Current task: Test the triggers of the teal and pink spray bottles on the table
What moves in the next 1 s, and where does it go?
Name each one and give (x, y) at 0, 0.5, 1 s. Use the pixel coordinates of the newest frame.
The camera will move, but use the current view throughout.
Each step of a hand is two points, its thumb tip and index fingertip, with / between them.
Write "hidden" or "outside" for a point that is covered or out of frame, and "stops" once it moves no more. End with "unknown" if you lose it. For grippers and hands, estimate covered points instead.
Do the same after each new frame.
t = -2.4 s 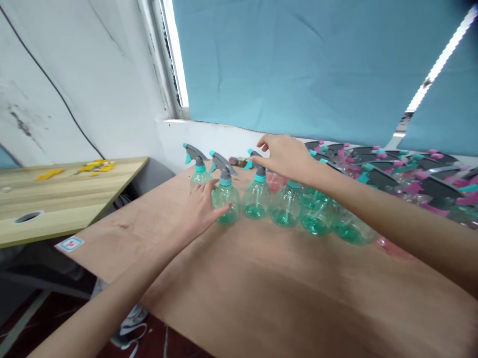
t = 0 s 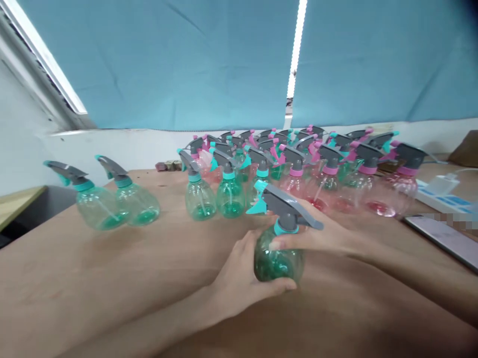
teal spray bottle with grey trigger head: (279, 247) (305, 237) hidden
left hand: (295, 288)/(274, 229) (326, 273)/(302, 216) (293, 273)/(282, 225)
right hand: (270, 248)/(264, 214) (288, 205)/(287, 198) unknown

